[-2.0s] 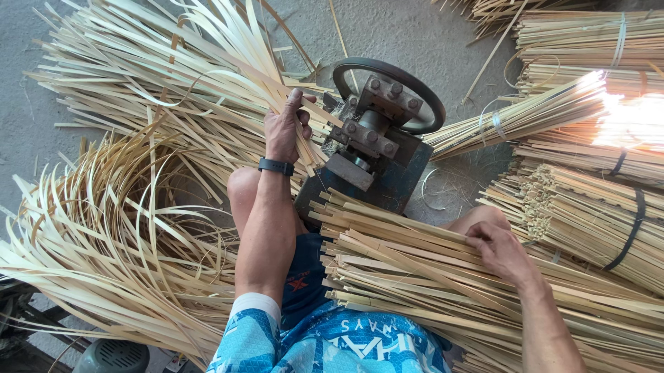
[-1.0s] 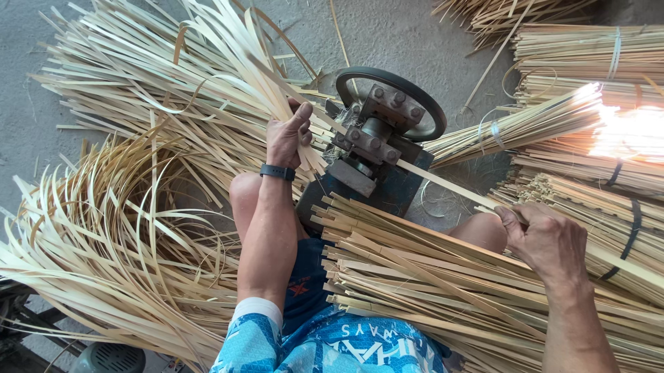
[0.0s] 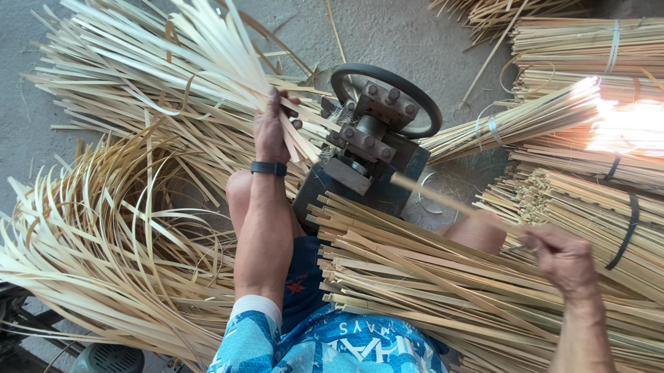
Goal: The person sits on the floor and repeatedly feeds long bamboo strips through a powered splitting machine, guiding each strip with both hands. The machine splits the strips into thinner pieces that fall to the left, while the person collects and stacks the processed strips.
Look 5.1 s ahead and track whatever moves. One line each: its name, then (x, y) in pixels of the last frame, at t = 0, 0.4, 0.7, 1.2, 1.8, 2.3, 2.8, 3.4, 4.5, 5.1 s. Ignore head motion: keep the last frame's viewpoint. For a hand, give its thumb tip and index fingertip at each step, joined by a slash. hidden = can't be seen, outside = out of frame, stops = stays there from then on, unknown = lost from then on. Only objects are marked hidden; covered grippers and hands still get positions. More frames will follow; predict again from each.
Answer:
bunch of thin pale bamboo strips: (239, 64) (226, 63) (249, 71) (266, 72) (251, 68) (238, 66) (252, 62) (169, 25) (249, 67) (274, 63)
long flat bamboo strip: (519, 230) (509, 214) (464, 191) (406, 161) (263, 82) hidden hidden hidden hidden hidden
long flat bamboo strip: hidden hidden hidden hidden hidden (504, 244) (520, 253) (533, 226) (474, 197) (339, 124)
left hand: (272, 89)/(286, 93) (256, 87)/(273, 90) (297, 101)/(296, 98) (297, 87)/(310, 95) (275, 84)/(286, 87) (260, 81)/(273, 84) (282, 88)/(284, 94) (184, 7)/(201, 41) (298, 104)/(297, 94) (309, 93)/(320, 101)
right hand: (523, 240)/(518, 237) (510, 222)/(517, 215) (488, 213)/(505, 211) (488, 215)/(506, 221) (495, 257)/(502, 228) (515, 245)/(508, 249) (541, 264)/(558, 238) (560, 251)/(567, 243) (502, 222)/(518, 221) (509, 218)/(520, 219)

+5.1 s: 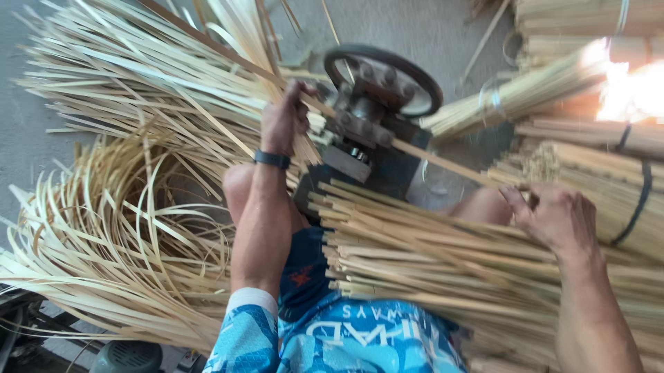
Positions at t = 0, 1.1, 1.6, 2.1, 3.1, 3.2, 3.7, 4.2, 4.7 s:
bunch of thin pale bamboo strips: (254, 52) (221, 48) (235, 50) (244, 52) (243, 48) (231, 40) (216, 48) (239, 51) (252, 49)
long flat bamboo strip: hidden (513, 216) (527, 202) (486, 179) (179, 43) (164, 38) hidden hidden hidden
long flat bamboo strip: hidden hidden hidden hidden (483, 218) (513, 222) (522, 194) (474, 172) (389, 140)
left hand: (293, 81)/(305, 89) (243, 69)/(260, 76) (274, 83)/(275, 87) (294, 90)/(291, 84) (276, 79)/(285, 84) (265, 75)/(276, 79) (256, 79)/(265, 83) (291, 93)/(285, 81) (288, 82)/(299, 90)
right hand: (506, 195)/(517, 195) (533, 228)/(535, 216) (552, 219)/(556, 212) (528, 203)/(539, 198) (490, 230)/(486, 226) (523, 234)/(520, 225) (543, 201)/(543, 201) (494, 187)/(500, 184) (501, 194)/(522, 201)

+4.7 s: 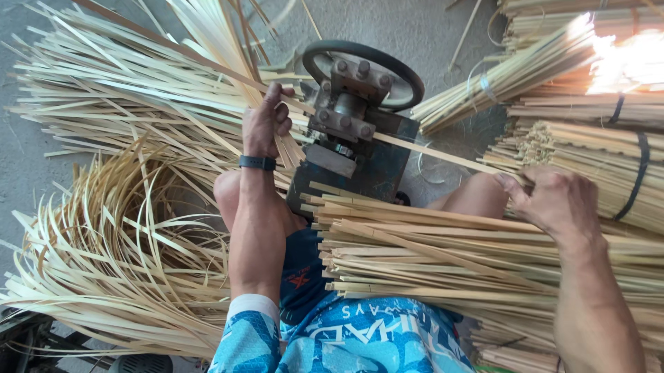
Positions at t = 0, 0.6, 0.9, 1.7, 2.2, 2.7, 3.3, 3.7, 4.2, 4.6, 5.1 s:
bunch of thin pale bamboo strips: (233, 57) (215, 54) (195, 63) (218, 64) (203, 73) (188, 78) (204, 70) (216, 64) (222, 70) (224, 69) (215, 60)
long flat bamboo strip: hidden (513, 183) (505, 173) (380, 141) (209, 86) hidden hidden hidden hidden hidden hidden
long flat bamboo strip: hidden hidden hidden hidden hidden (473, 227) (539, 181) (518, 180) (461, 167) (372, 145) (204, 74)
left hand: (273, 86)/(285, 93) (242, 77)/(256, 82) (227, 84)/(245, 87) (261, 89)/(273, 92) (255, 93)/(269, 99) (221, 92)/(238, 91) (257, 97)/(255, 93) (263, 97)/(265, 90) (274, 101)/(270, 91) (269, 95)/(279, 100) (262, 90)/(274, 98)
right hand: (496, 181)/(518, 187) (531, 187)/(530, 184) (521, 178)/(520, 179) (494, 180)/(512, 182) (462, 233)/(462, 227) (482, 238)/(476, 231) (569, 193)/(581, 190) (541, 195)/(562, 192) (530, 190)/(547, 194) (496, 193)/(511, 180) (474, 231)/(473, 203)

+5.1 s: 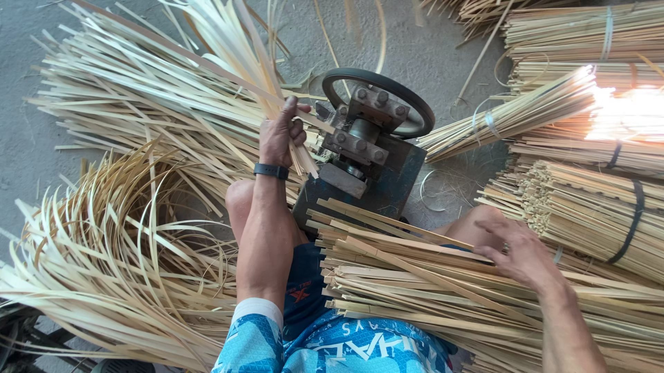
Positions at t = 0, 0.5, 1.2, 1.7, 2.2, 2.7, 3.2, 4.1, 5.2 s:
bunch of thin pale bamboo strips: (251, 67) (227, 73) (248, 77) (255, 73) (263, 77) (263, 73) (239, 71) (252, 67) (228, 76)
long flat bamboo strip: hidden (552, 208) (523, 208) (475, 192) (395, 162) (255, 87) hidden hidden hidden
long flat bamboo strip: hidden hidden hidden hidden hidden (504, 237) (494, 206) (251, 101) hidden
left hand: (291, 99)/(301, 108) (258, 97)/(271, 96) (287, 106)/(286, 100) (301, 112)/(297, 101) (297, 101)/(310, 109) (294, 99)/(299, 102) (267, 98)/(283, 98) (292, 108)/(306, 117) (268, 105)/(277, 105)
right hand: (482, 256)/(483, 229) (582, 234)/(585, 215) (543, 227)/(556, 218) (521, 217)/(542, 220) (512, 213)/(526, 220) (515, 245)/(510, 244) (491, 223)/(502, 209) (463, 260)/(463, 259) (542, 245)/(551, 227)

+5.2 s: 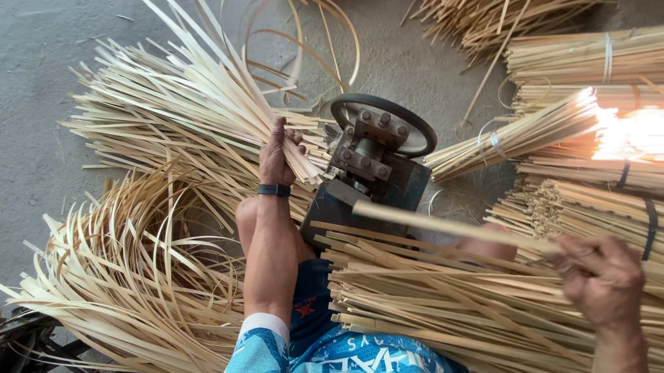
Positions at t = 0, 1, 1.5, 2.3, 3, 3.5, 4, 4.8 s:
bunch of thin pale bamboo strips: (239, 95) (266, 94) (265, 96) (251, 91) (264, 90) (250, 88) (236, 95) (253, 96)
long flat bamboo strip: (529, 243) (415, 186) (219, 94) hidden hidden hidden hidden hidden
long flat bamboo strip: hidden (487, 240) (477, 241) (493, 217) (328, 147) hidden hidden hidden
long flat bamboo strip: hidden hidden hidden hidden hidden (495, 246) (543, 239) (479, 208)
left hand: (276, 122)/(284, 122) (303, 123)/(303, 120) (301, 124)/(301, 120) (287, 122)/(291, 119) (303, 122)/(308, 125) (283, 117)/(291, 118) (268, 117)/(276, 118) (296, 131)/(292, 119)
right hand: (546, 260)/(555, 241) (516, 227)/(544, 250) (480, 248)/(480, 240) (494, 237)/(510, 219) (485, 230)/(497, 231) (508, 259)/(503, 251) (579, 248)/(580, 249) (515, 226)/(532, 227)

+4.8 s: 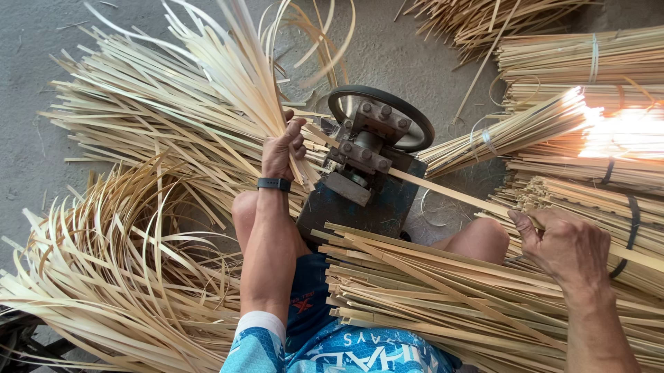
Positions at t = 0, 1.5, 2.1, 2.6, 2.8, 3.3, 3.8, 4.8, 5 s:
bunch of thin pale bamboo strips: (254, 88) hidden (59, 309) (96, 333) (103, 339) (104, 316) (119, 296) stops
long flat bamboo strip: hidden hidden hidden hidden hidden (458, 218) (521, 220) (336, 131) (279, 94)
left hand: (295, 125)/(290, 113) (22, 73)/(44, 77) (115, 319)/(118, 319) (178, 350)/(178, 361) (199, 357)/outside (224, 336)/(206, 363) (278, 137)/(278, 132) (314, 104)/(320, 107) (300, 101)/(305, 98)
right hand: (512, 221)/(528, 222) (439, 249)/(446, 243) (420, 250)/(424, 250) (419, 252)/(418, 247) (426, 259)/(427, 256) (489, 243)/(493, 236) (557, 242)/(562, 240) (500, 242)/(515, 228) (518, 291)/(534, 283)

